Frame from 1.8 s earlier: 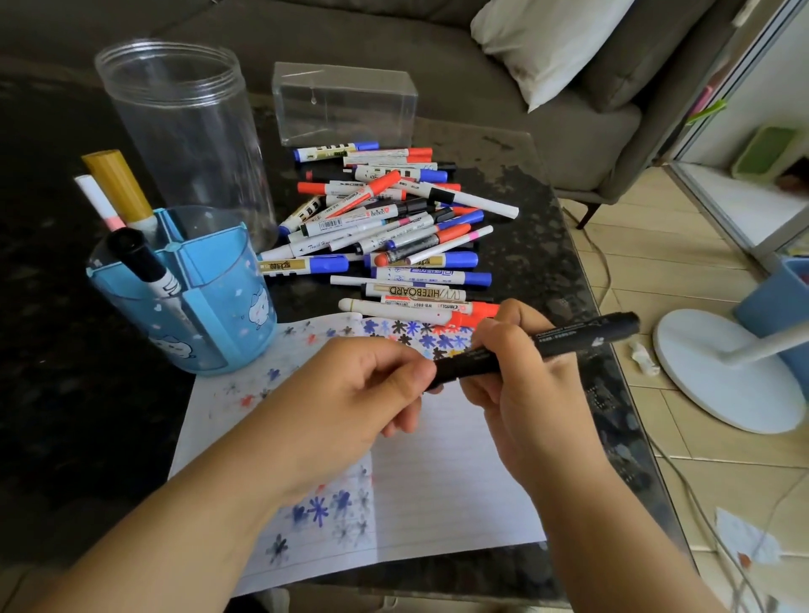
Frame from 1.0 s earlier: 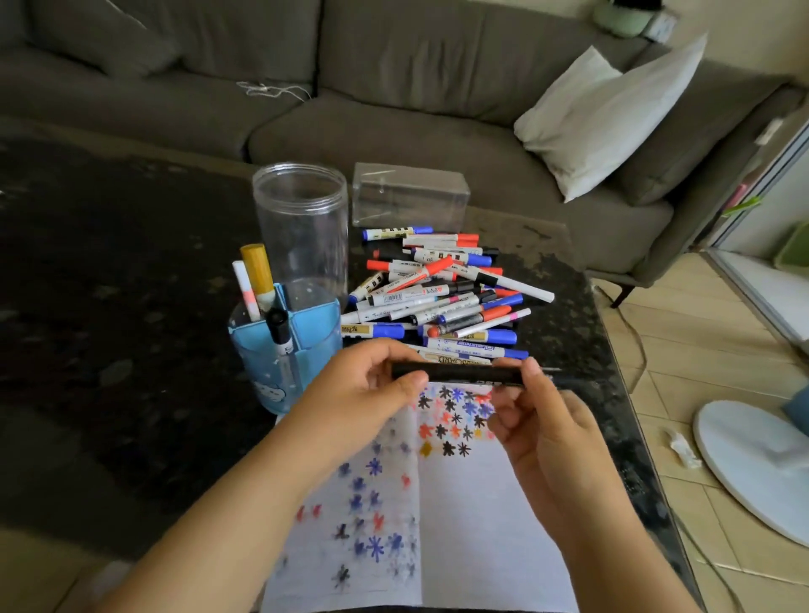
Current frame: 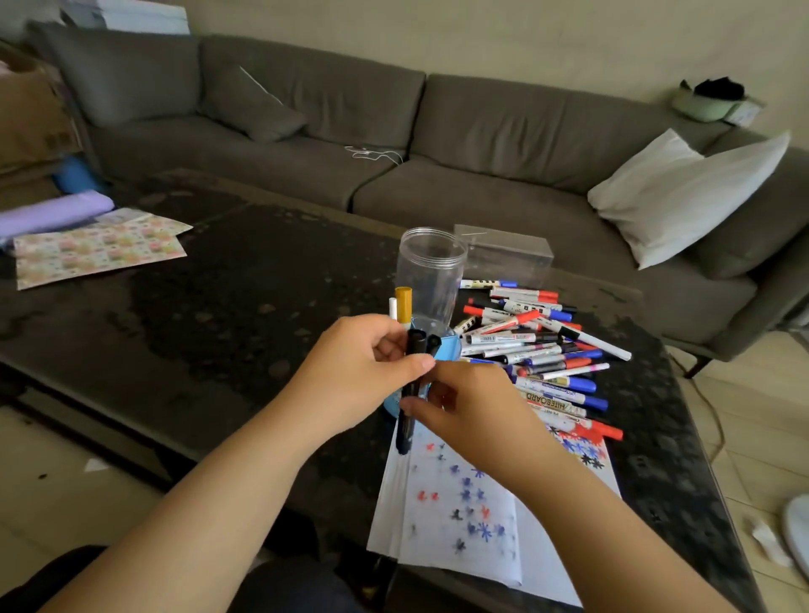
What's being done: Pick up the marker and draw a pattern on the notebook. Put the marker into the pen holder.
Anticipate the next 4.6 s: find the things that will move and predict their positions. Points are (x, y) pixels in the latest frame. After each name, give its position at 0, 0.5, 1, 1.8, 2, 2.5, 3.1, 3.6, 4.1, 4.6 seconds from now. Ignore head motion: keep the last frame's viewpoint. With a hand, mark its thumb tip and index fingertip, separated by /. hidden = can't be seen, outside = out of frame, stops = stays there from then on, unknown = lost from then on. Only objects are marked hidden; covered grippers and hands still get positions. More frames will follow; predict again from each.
all-black marker: (410, 392) (424, 343) (394, 352) stops
white marker with black cap and red logo: (508, 339) (508, 339) (508, 339) (504, 341) (541, 337) (616, 499) (615, 485) (575, 476) (623, 490) (643, 493)
left hand: (433, 357)/(432, 349) (392, 355)/(392, 333) (473, 400)/(476, 390) (525, 370)/(530, 361) (529, 369)/(535, 360) (565, 399)/(586, 420) (590, 406)/(630, 421) (575, 408)/(576, 412) (551, 424)/(554, 422) (549, 458)/(549, 446)
right hand: (398, 394)/(405, 379) (415, 344)/(424, 341) (497, 378)/(494, 371) (550, 342)/(541, 326) (561, 337)/(563, 332) (604, 414)/(569, 431) (588, 429)/(567, 435) (550, 462)/(564, 484) (609, 452)/(590, 432) (582, 451)/(581, 479)

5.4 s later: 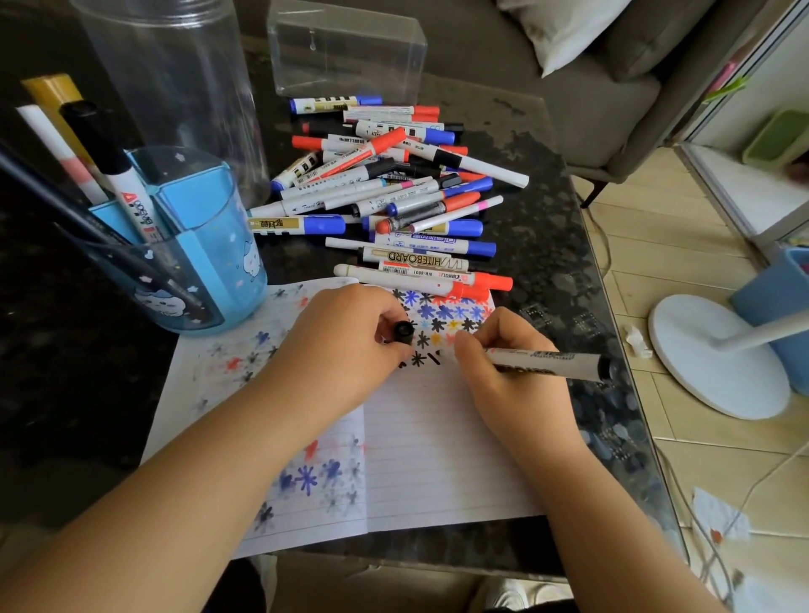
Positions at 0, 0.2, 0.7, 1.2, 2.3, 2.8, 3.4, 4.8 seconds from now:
white marker with black cap and red logo: (537, 363) (531, 361) (530, 361) (593, 328) (516, 320) (278, 307) (105, 164) (111, 228)
blue pen holder: (180, 248) (180, 248) (180, 248) (180, 248) (180, 248) (180, 248) (177, 265) (179, 250)
left hand: (416, 346)/(418, 327) (414, 345)/(416, 326) (416, 341)/(417, 324) (398, 279)/(411, 278) (417, 315)/(421, 345) (252, 263)/(252, 273) (14, 271)/(8, 209) (360, 223)/(363, 197)
right hand: (456, 336)/(484, 368) (448, 341)/(473, 371) (451, 338)/(479, 370) (518, 281)/(505, 312) (447, 284)/(469, 328) (257, 326)/(247, 259) (73, 115)/(119, 143) (386, 175)/(376, 154)

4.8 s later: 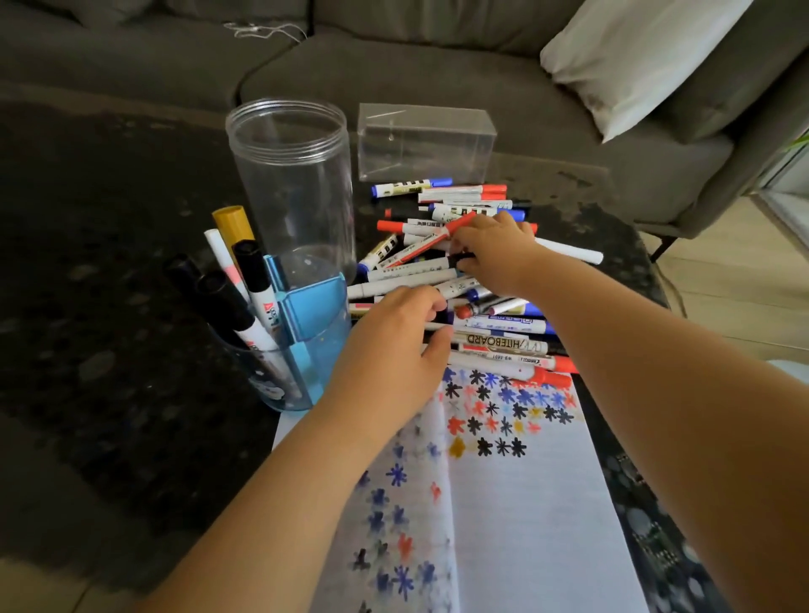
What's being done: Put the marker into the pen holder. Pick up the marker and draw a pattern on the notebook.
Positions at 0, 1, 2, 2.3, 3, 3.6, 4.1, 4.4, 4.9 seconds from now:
white marker with black cap and dotted lettering: (420, 267) (595, 523) (652, 448) (654, 476) (633, 473) (650, 469) (659, 451) (662, 453) (656, 440)
left hand: (449, 318)/(450, 292) (529, 394)/(558, 420) (495, 399)/(496, 377) (508, 427)/(506, 410) (511, 444)/(509, 430) (505, 412)/(509, 391) (506, 395)/(514, 386) (531, 432)/(537, 471) (525, 421)/(532, 425)
right hand: (461, 258)/(451, 237) (557, 408)/(514, 445) (585, 446)/(554, 414) (587, 410)/(555, 440) (547, 430)/(587, 465) (560, 422)/(573, 441) (586, 403)/(584, 428) (583, 407)/(611, 453) (634, 403)/(585, 421)

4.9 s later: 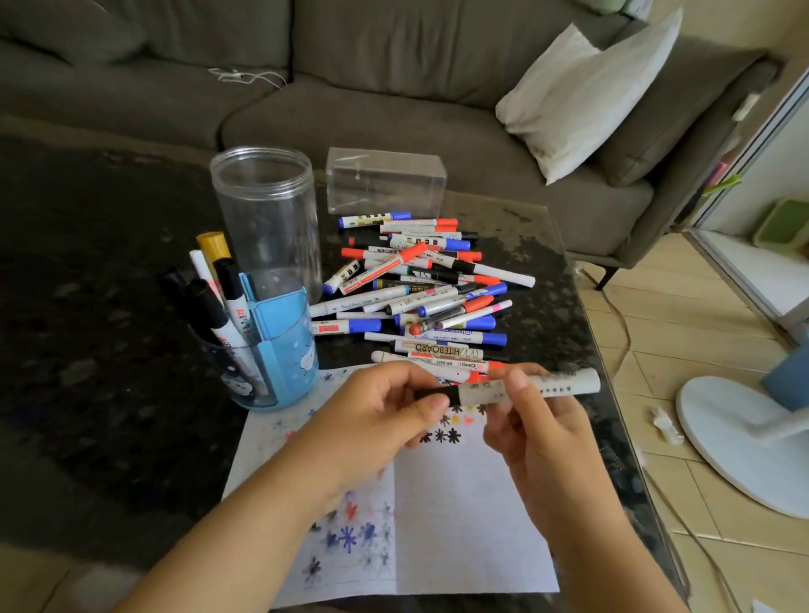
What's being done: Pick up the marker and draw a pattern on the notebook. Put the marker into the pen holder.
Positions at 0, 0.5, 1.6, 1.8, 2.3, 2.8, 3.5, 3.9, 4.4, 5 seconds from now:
white marker with black cap and dotted lettering: (512, 391) (113, 593) hidden hidden hidden hidden hidden hidden hidden hidden
black-capped whiteboard marker: (442, 259) (442, 259) (442, 259) (442, 259) (442, 259) (438, 258) (515, 426) (491, 464) (491, 458) (498, 470)
left hand: (445, 399)/(450, 402) outside outside (202, 507)/(214, 474) (424, 355)/(424, 336) (420, 323)/(422, 308) (461, 351)/(469, 346) (469, 369)/(492, 391) (464, 378)/(492, 389) (447, 368)/(454, 369)
right hand: (503, 369)/(482, 391) outside/(90, 547) (48, 592)/(23, 561) (328, 460)/(325, 434) (482, 346)/(482, 320) (458, 265)/(464, 248) (506, 355)/(466, 375) (467, 385)/(443, 419) (461, 399)/(455, 438) (471, 413)/(472, 454)

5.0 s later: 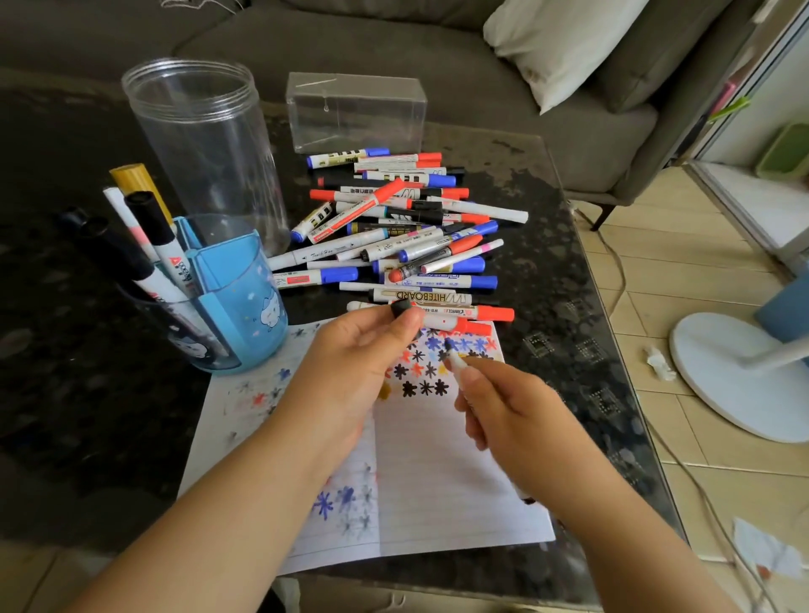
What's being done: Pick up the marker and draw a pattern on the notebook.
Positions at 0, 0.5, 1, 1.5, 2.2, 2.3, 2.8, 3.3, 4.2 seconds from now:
black-capped whiteboard marker: (488, 423) (546, 371) (550, 386) (532, 392) (538, 390) (543, 389) (562, 375) (568, 358) (527, 356)
left hand: (427, 313)/(436, 315) (438, 367)/(433, 344) (434, 378)/(433, 361) (434, 382)/(431, 365) (433, 383)/(431, 364) (434, 383)/(431, 365) (426, 352)/(424, 333) (423, 343)/(436, 319) (457, 361)/(459, 383)
right hand: (457, 363)/(460, 407) (494, 370)/(474, 349) (477, 360)/(491, 375) (470, 369)/(499, 396) (472, 372)/(502, 397) (475, 373)/(504, 398) (489, 337)/(503, 366) (502, 326)/(504, 353) (478, 338)/(504, 367)

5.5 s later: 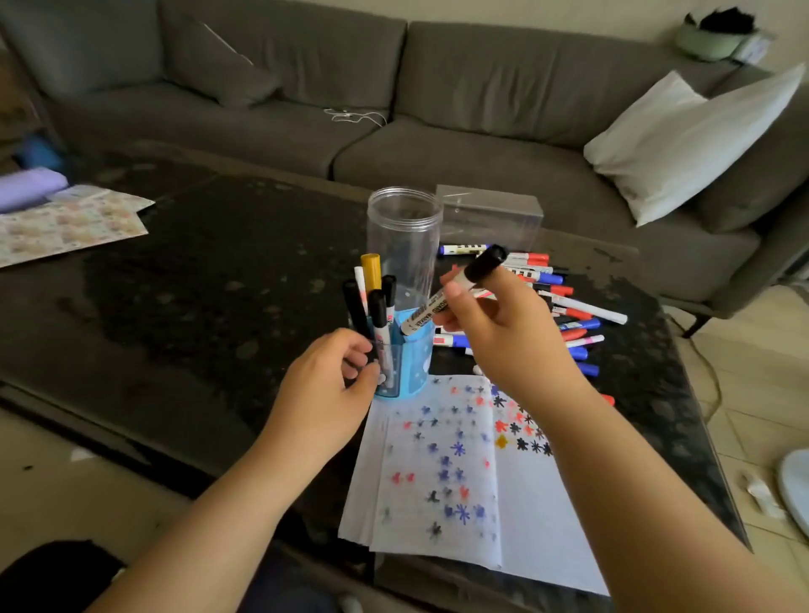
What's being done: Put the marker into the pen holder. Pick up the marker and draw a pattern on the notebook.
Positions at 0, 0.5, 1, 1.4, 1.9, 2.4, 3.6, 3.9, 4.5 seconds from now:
black-capped whiteboard marker: (453, 289) (388, 343) (381, 333) stops
white marker with black grip: (522, 303) (522, 303) (522, 303) (522, 303) (522, 306) (605, 420) (623, 478) (673, 465) (664, 467)
left hand: (377, 363)/(378, 349) (369, 363)/(369, 339) (481, 377)/(485, 365) (509, 350)/(512, 334) (518, 344)/(520, 331) (562, 365)/(575, 366) (545, 399)/(549, 392) (556, 431)/(561, 409) (560, 444)/(556, 428)
right hand: (447, 279)/(442, 284) (375, 338)/(386, 315) (517, 374)/(520, 353) (547, 303)/(547, 286) (535, 308)/(540, 306) (597, 369)/(574, 375) (601, 433)/(580, 420) (624, 418)/(601, 442) (590, 438)/(610, 464)

